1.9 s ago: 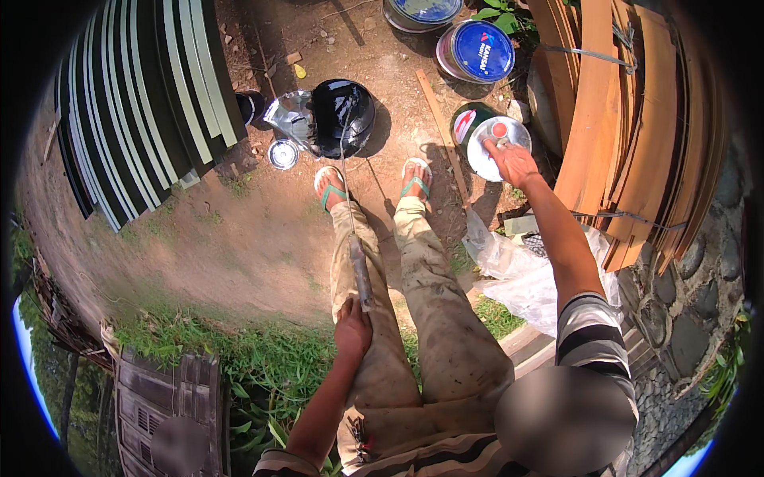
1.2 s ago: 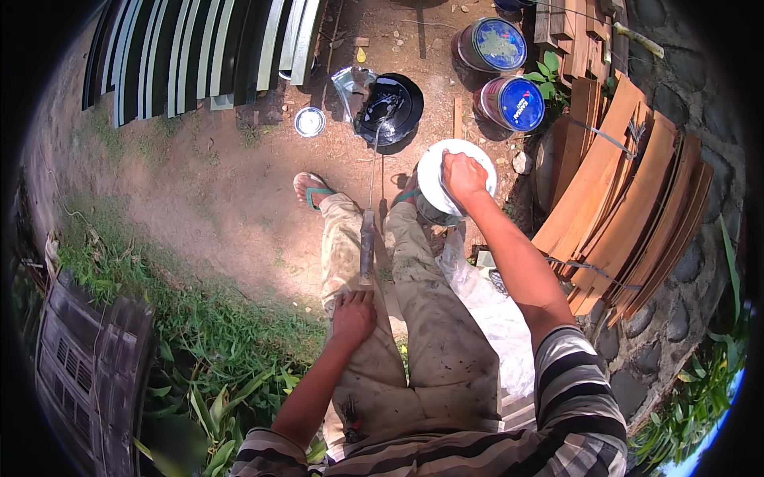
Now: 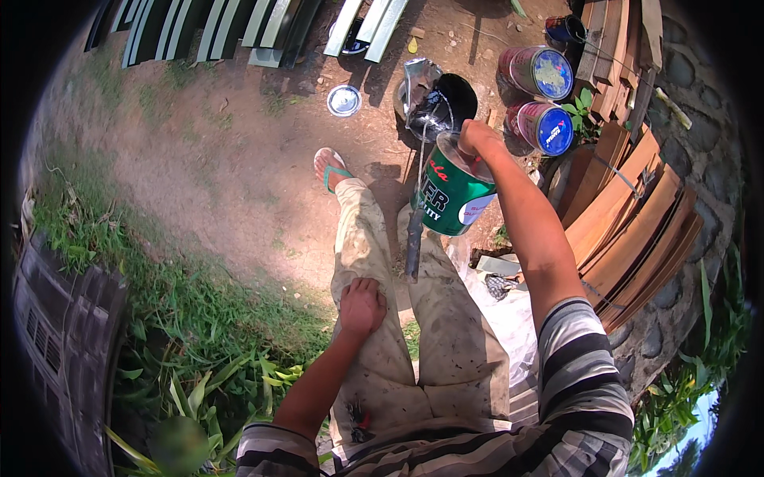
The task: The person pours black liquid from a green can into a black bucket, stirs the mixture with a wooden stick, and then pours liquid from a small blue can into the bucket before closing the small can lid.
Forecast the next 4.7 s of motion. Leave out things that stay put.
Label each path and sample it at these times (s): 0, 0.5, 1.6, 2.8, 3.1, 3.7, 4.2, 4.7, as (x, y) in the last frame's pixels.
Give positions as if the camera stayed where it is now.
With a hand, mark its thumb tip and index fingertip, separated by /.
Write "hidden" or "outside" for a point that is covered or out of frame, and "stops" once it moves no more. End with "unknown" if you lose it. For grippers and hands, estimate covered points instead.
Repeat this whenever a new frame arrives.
green thinner can: (455, 187) (455, 189) (470, 197) (469, 211) (470, 222) (471, 223) (457, 225) (453, 233)
left hand: (380, 296)/(378, 285) (404, 255)/(403, 245) (430, 263)/(423, 259) (426, 259)/(415, 251) (426, 254)/(414, 247) (424, 266)/(413, 261) (424, 267)/(415, 262) (426, 260)/(417, 256)
right hand: (469, 136)/(471, 135) (471, 142)/(469, 136) (456, 145)/(453, 142) (455, 163)/(455, 156) (454, 177)/(454, 169) (458, 175)/(460, 170) (451, 175)/(451, 171) (437, 186)/(439, 185)

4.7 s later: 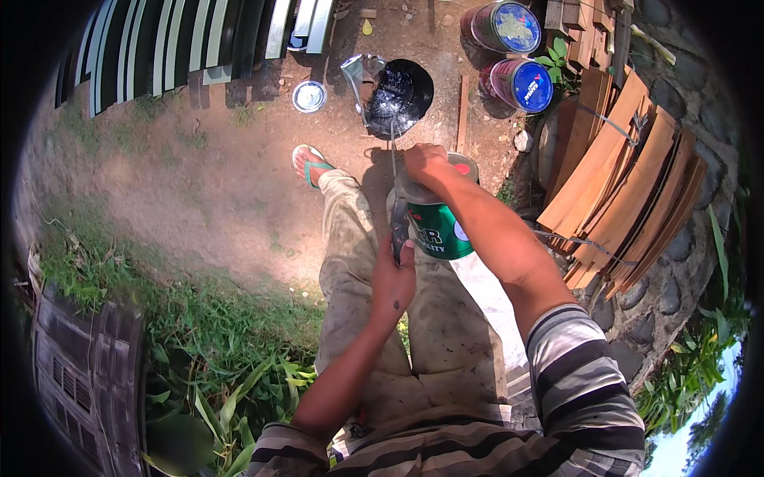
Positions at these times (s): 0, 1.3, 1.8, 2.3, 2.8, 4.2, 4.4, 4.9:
green thinner can: (438, 209) (453, 175) (445, 181) (444, 176) (442, 157) (503, 146) stops
long metal stirring rod with dark handle: (395, 176) (394, 174) (392, 183) (397, 177) (397, 168) (380, 190) stops
left hand: (406, 243)/(399, 239) (406, 245)/(396, 240) (408, 251)/(398, 248) (413, 244)/(405, 240) (410, 235)/(404, 232) (340, 227)/(339, 228) (320, 206)/(320, 205) (278, 185)/(277, 178)
right hand: (413, 164)/(416, 162) (429, 138)/(428, 132) (429, 136)/(428, 133) (431, 137)/(427, 134) (433, 145)/(430, 142) (494, 151)/(505, 138) (371, 163)/(373, 155) (279, 62)/(327, 48)

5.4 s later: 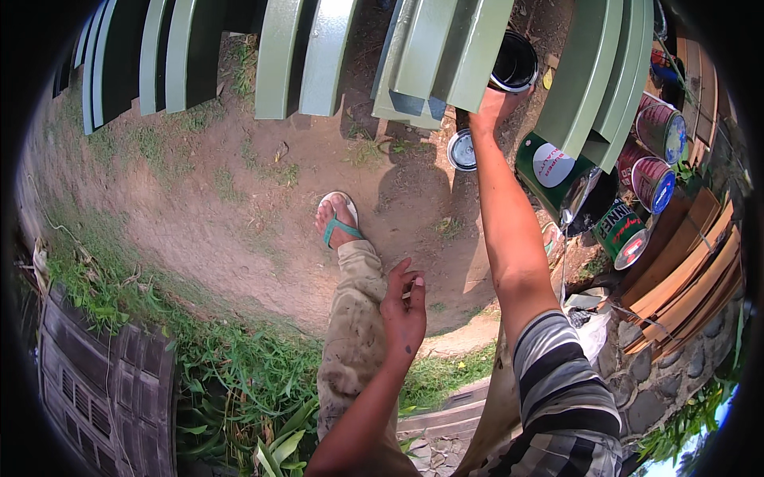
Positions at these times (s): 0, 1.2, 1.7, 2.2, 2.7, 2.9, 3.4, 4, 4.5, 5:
small blue paint can: (507, 66) (581, 318) (608, 281) (598, 260) (604, 255) (607, 257) (614, 266) (613, 266) (618, 268) (608, 263)
left hand: (420, 279)/(410, 262) (521, 282)/(513, 251) (597, 293)/(588, 263) (595, 288)/(581, 249) (604, 278)/(588, 246) (607, 280)/(590, 247) (614, 290)/(597, 255) (612, 289)/(595, 253) (616, 298)/(602, 251) (615, 294)/(605, 245)
right hand: (467, 61)/(522, 64) (555, 343)/(611, 296) (597, 309)/(625, 266) (593, 288)/(612, 246) (603, 280)/(619, 242) (606, 282)/(622, 243) (616, 293)/(630, 253) (611, 291)/(628, 252) (613, 291)/(635, 253) (595, 292)/(619, 258)

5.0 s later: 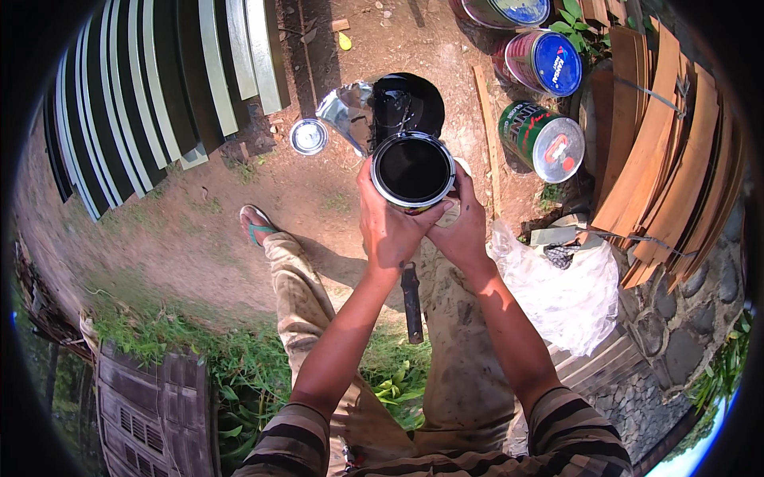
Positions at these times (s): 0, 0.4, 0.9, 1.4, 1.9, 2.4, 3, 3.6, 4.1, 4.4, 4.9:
long metal stirring rod with dark handle: (407, 250) (407, 250) (431, 240) (462, 213) (472, 221) (488, 234) (483, 233) (483, 216) (480, 211) (464, 194) (436, 200)
small blue paint can: (413, 173) (413, 175) (399, 182) (379, 197) (380, 175) (386, 164) (391, 156) (408, 183) (409, 219) (384, 226) (290, 177)
left hand: (449, 205)/(379, 157) (442, 211)/(377, 158) (421, 223)/(364, 153) (396, 236)/(352, 162) (398, 218)/(351, 140) (404, 209)/(357, 132) (410, 199)/(362, 125) (422, 226)/(392, 146) (409, 258)/(386, 204) (397, 258)/(352, 212) (324, 191)/(265, 170)
right hand: (422, 211)/(451, 161) (419, 249)/(432, 228) (424, 280)/(423, 280) (487, 306)/(497, 297) (523, 329)/(531, 322) (540, 342)/(543, 336) (540, 340)/(541, 334) (534, 326)/(540, 316) (516, 302)/(524, 295) (500, 284)/(507, 278) (473, 266)/(469, 266)

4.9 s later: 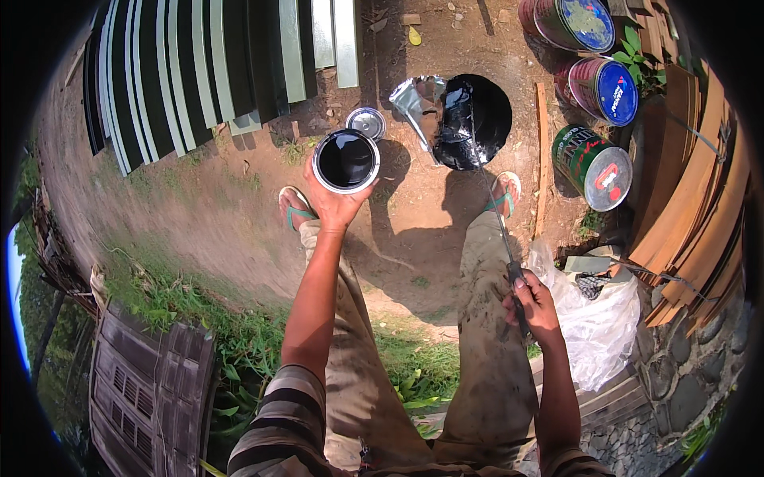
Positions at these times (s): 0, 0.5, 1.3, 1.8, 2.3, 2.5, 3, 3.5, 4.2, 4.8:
small blue paint can: (346, 161) (332, 89) stops
small round metal lid: (365, 124) (365, 124) (365, 124) (358, 135) (334, 229) (348, 229) (361, 233) (361, 236) (354, 225) (332, 84)
left hand: (378, 182)/(321, 149) (358, 104)/(305, 84) (328, 248)/(310, 234) (312, 235)/(301, 223) (323, 225)/(329, 226) (335, 226)/(339, 228) (344, 227)/(348, 231) (345, 228)/(349, 232) (330, 225)/(337, 226) (314, 222)/(330, 219)
right hand: (519, 282)/(512, 281) (482, 322)/(486, 299) (357, 144)/(385, 110) (350, 150)/(375, 117) (333, 237)/(334, 193) (346, 207)/(349, 200) (363, 200)/(364, 196) (361, 209)/(363, 205) (382, 218)/(380, 220) (338, 105)/(342, 104)

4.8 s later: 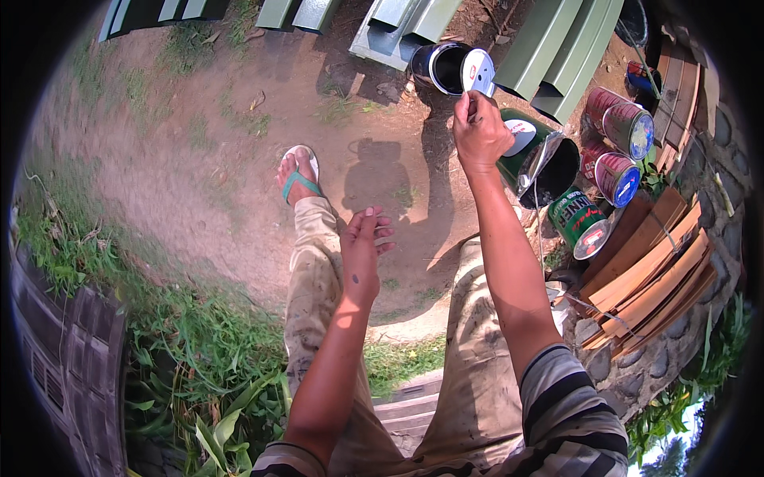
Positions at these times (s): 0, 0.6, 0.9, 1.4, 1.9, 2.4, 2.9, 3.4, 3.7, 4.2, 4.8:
green thinner can: (579, 222) (579, 222) (579, 222) (579, 222) (579, 222) (579, 222) (579, 222) (579, 224) (581, 233) (566, 234) (560, 238)
long metal stirring rod with dark handle: (541, 250) (541, 250) (541, 250) (541, 250) (549, 250) (556, 250) (553, 265) (558, 276) (557, 292) (564, 282) (562, 285)
small round metal lid: (477, 75) (455, 68) (452, 63) (459, 62) (456, 72) stops
left hand: (371, 211)/(382, 211) (370, 211)/(382, 210) (368, 210)/(381, 210) (372, 212)/(385, 212) (377, 211)/(388, 210) (403, 227)/(404, 226) (533, 311)/(523, 313) (541, 315)/(536, 317) (538, 328)/(532, 327) (541, 322)/(529, 318) (541, 333)/(527, 322)
right hand: (465, 96)/(471, 99) (440, 85)/(449, 89) (446, 52)/(452, 68) (439, 53)/(444, 66) (451, 112)/(456, 122) (535, 318)/(550, 286) (572, 266)/(575, 255) (588, 229)/(598, 229) (592, 236)/(597, 226) (574, 226)/(568, 223) (561, 199)/(555, 194)

